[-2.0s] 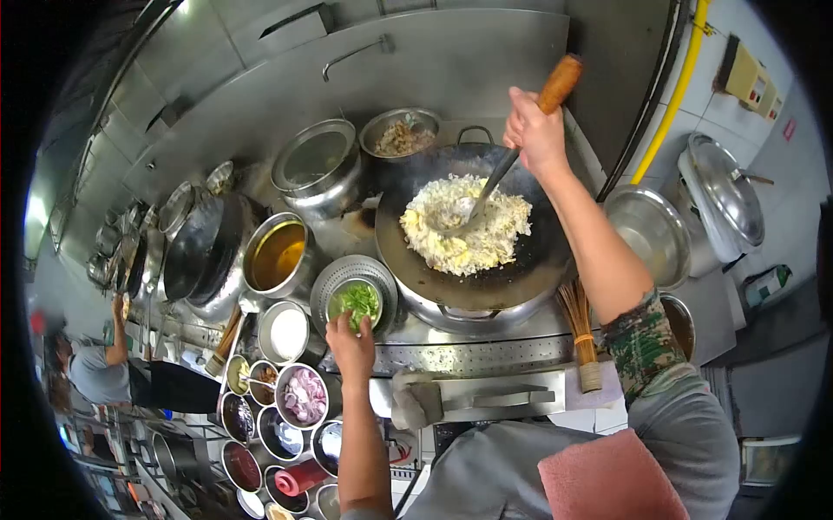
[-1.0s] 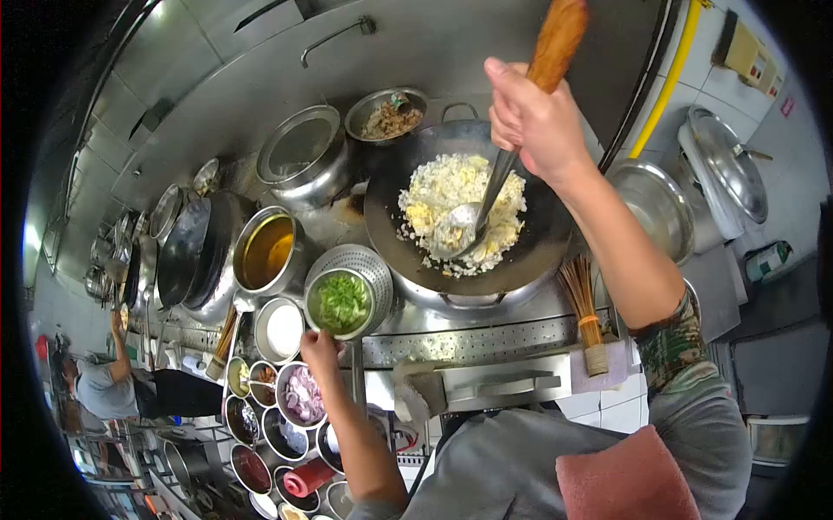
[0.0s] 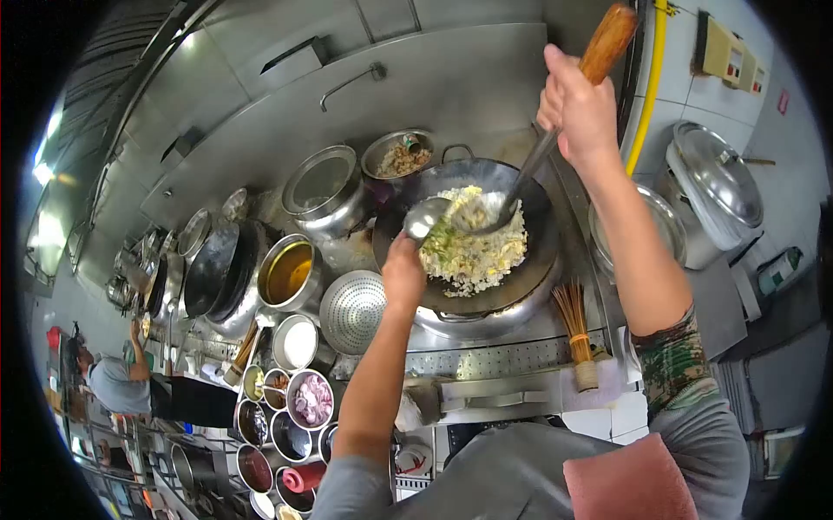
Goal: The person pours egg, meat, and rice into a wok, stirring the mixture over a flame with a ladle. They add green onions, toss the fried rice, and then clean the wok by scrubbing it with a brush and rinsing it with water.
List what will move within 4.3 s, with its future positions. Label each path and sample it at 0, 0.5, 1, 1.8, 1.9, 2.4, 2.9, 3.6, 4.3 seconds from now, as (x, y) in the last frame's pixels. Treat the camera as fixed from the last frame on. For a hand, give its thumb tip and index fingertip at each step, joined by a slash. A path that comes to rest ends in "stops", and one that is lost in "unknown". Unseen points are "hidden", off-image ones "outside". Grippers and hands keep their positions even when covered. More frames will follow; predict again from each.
metal ladle with wooden handle: (539, 153) (491, 178) (498, 209) (506, 254) (497, 233) (516, 184) (513, 193) (520, 185) (524, 179)
black wok with loop handles: (465, 237) (465, 237) (465, 237) (465, 237) (465, 237) (466, 233) (473, 246) (466, 239) (471, 259)
small steel bowl: (427, 221) (315, 307) outside outside stops
left hand: (413, 249)/(409, 242) (327, 353)/(327, 354) outside outside outside (486, 324)/(470, 305) (493, 357)/(482, 358) (475, 321)/(465, 317) (496, 336)/(482, 336)
right hand: (547, 50)/(572, 92) (488, 132)/(480, 110) (551, 195)/(542, 204) (531, 234)/(530, 222) (523, 184)/(516, 191) (508, 88)/(519, 107) (517, 88)/(535, 113) (519, 80)/(541, 114) (504, 77)/(518, 94)

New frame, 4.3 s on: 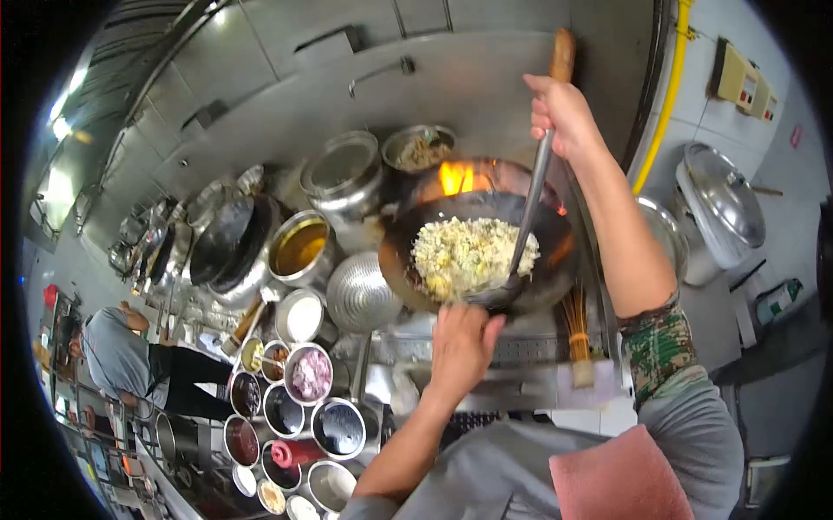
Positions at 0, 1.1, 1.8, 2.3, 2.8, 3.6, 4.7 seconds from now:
metal ladle with wooden handle: (539, 174) hidden (530, 180) (509, 176) (520, 167) (549, 176) (513, 173)
black wok with loop handles: (478, 252) (466, 233) (479, 233) (486, 240) (484, 228) (486, 264) (479, 230)
left hand: (498, 325)/(485, 324) (492, 298)/(478, 292) (502, 324)/(489, 323) (486, 347)/(478, 340) (489, 303)/(478, 300) (493, 368)/(480, 365) (489, 304)/(477, 302)
right hand: (529, 77)/(541, 94) (542, 96)/(548, 110) (521, 94)/(518, 95) (498, 102)/(512, 125) (515, 104)/(531, 123) (560, 89)/(568, 109) (518, 111)/(526, 129)

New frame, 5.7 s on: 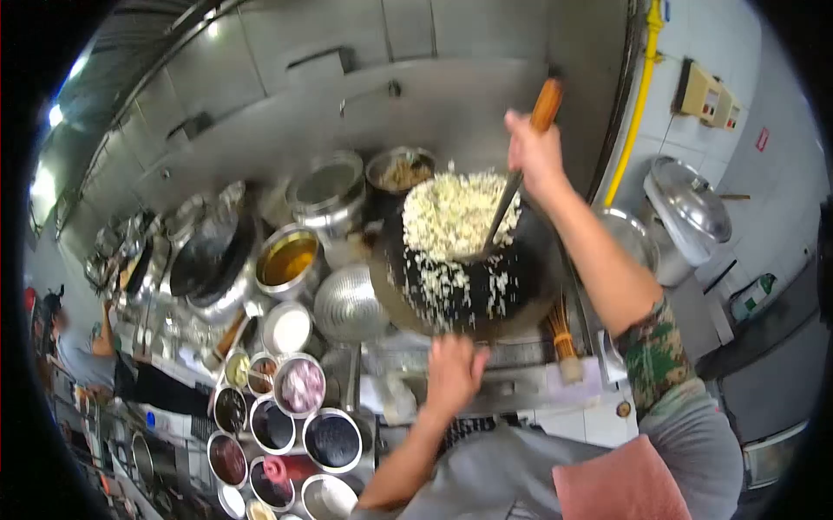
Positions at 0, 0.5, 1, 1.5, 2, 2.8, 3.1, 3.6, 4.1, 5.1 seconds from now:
metal ladle with wooden handle: (513, 185) (516, 170) (484, 175) (499, 169) (508, 153) (510, 191) (497, 205) (517, 196) (500, 176) (529, 191)
black wok with loop handles: (466, 260) (465, 240) (465, 240) (465, 240) (465, 240) (464, 276) (465, 253) (460, 242) (465, 241) (468, 275)
left hand: (483, 351)/(470, 349) (482, 383)/(479, 366) (515, 392)/(508, 387) (484, 401)/(471, 390) (462, 423)/(448, 414) (477, 364)/(468, 362) (475, 324)/(465, 321) (470, 303)/(464, 301) (471, 303)/(467, 301) (483, 360)/(474, 355)
right hand: (507, 112)/(518, 134) (516, 102)/(528, 124) (475, 117)/(490, 134) (496, 115)/(508, 132) (502, 90)/(511, 106) (525, 106)/(536, 129) (498, 124)/(506, 144) (536, 133)/(546, 159) (503, 115)/(517, 139) (542, 104)/(553, 123)

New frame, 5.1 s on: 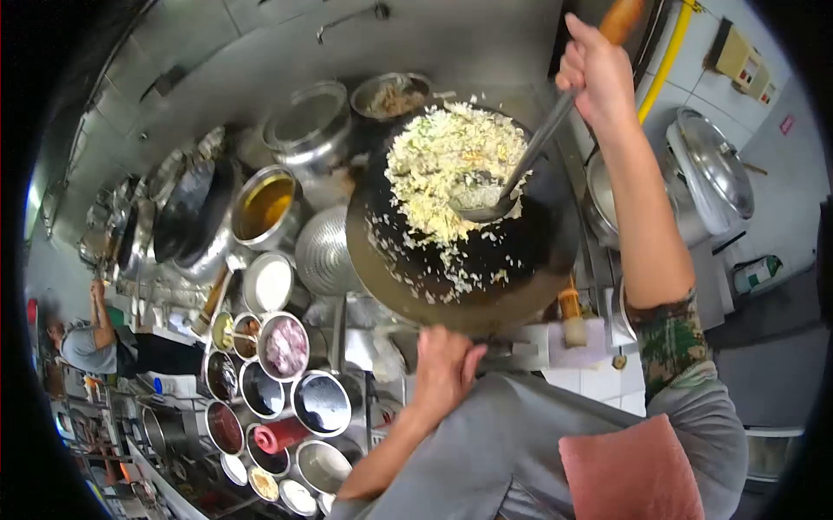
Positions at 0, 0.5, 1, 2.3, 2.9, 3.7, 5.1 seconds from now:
metal ladle with wooden handle: (547, 127) (545, 113) (503, 123) (532, 114) (517, 103) (494, 99) (629, 225)
black wok with loop handles: (463, 224) (457, 195) (458, 180) (464, 209) (459, 179) stops
red squeeze bottle: (280, 433) (280, 433) (280, 433) (280, 433) (280, 433) (277, 432) (367, 172)
left hand: (478, 332)/(468, 326) (468, 289)/(455, 286) (469, 263)/(459, 258) (484, 316)/(469, 309) (465, 269)/(452, 253) (290, 426)/(268, 439) (409, 167)/(396, 149)
right hand: (569, 19)/(583, 45) (556, 4)/(578, 39) (512, 53)/(528, 86) (530, 21)/(546, 42) (535, 20)/(551, 50) (472, 4)/(500, 27) (668, 195)/(663, 232)

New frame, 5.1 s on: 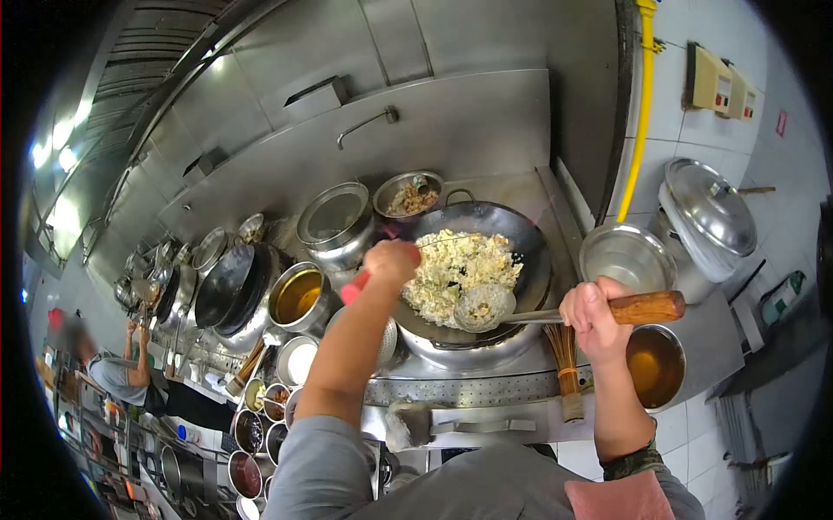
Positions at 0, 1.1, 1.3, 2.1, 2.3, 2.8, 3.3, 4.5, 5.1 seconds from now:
metal ladle with wooden handle: (557, 316) (440, 239) (442, 219) (483, 216) (482, 218) (489, 204) (492, 200) (480, 224) (477, 218)
black wok with loop handles: (469, 270) (469, 270) (469, 270) (472, 282) (463, 287) (464, 273) (464, 272) (464, 292) (461, 271)
red squeeze bottle: (377, 276) (287, 479) (287, 486) (296, 485) stops
left hand: (410, 271)/(401, 255) (291, 466)/(268, 480) (285, 475)/(254, 490) (466, 387)/(455, 385) (454, 371)/(440, 367) (453, 350)/(444, 346) (450, 352)/(441, 334) (456, 384)/(448, 382) (462, 347)/(456, 342)
right hand: (592, 283)/(598, 315) (430, 163)/(444, 179) (434, 153)/(448, 171) (480, 130)/(491, 149) (473, 130)/(488, 145) (499, 121)/(515, 146) (486, 136)/(500, 152) (467, 149)/(485, 168) (473, 154)/(488, 174)

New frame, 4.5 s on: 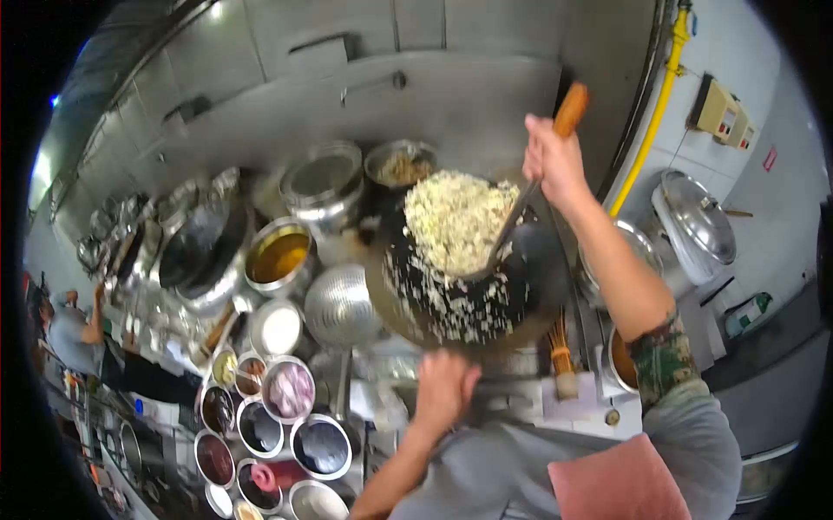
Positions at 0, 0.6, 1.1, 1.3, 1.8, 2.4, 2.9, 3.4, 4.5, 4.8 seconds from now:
metal ladle with wooden handle: (528, 192) (513, 188) (530, 187) (521, 196) (510, 186) (509, 175) (493, 186) (530, 200) (542, 201) (524, 215)
black wok with loop handles: (469, 265) (466, 242) (470, 257) (471, 252) (467, 261) (465, 245) (465, 245) (465, 245) (462, 268) (468, 245)
left hand: (473, 358)/(466, 355) (475, 319)/(469, 314) (487, 338)/(478, 336) (487, 334)/(478, 334) (475, 365)/(465, 362) (462, 448)/(463, 443) (469, 415)/(467, 411) (480, 351)/(463, 326) (476, 349)/(462, 345) (475, 321)/(468, 311)
right hand: (529, 118)/(542, 140) (518, 126)/(530, 148) (535, 90)/(551, 107) (518, 114)/(528, 128) (504, 106)/(511, 130) (516, 113)/(529, 138) (487, 112)/(507, 135) (543, 137)/(553, 156) (543, 118)/(557, 145) (542, 160)/(550, 180)

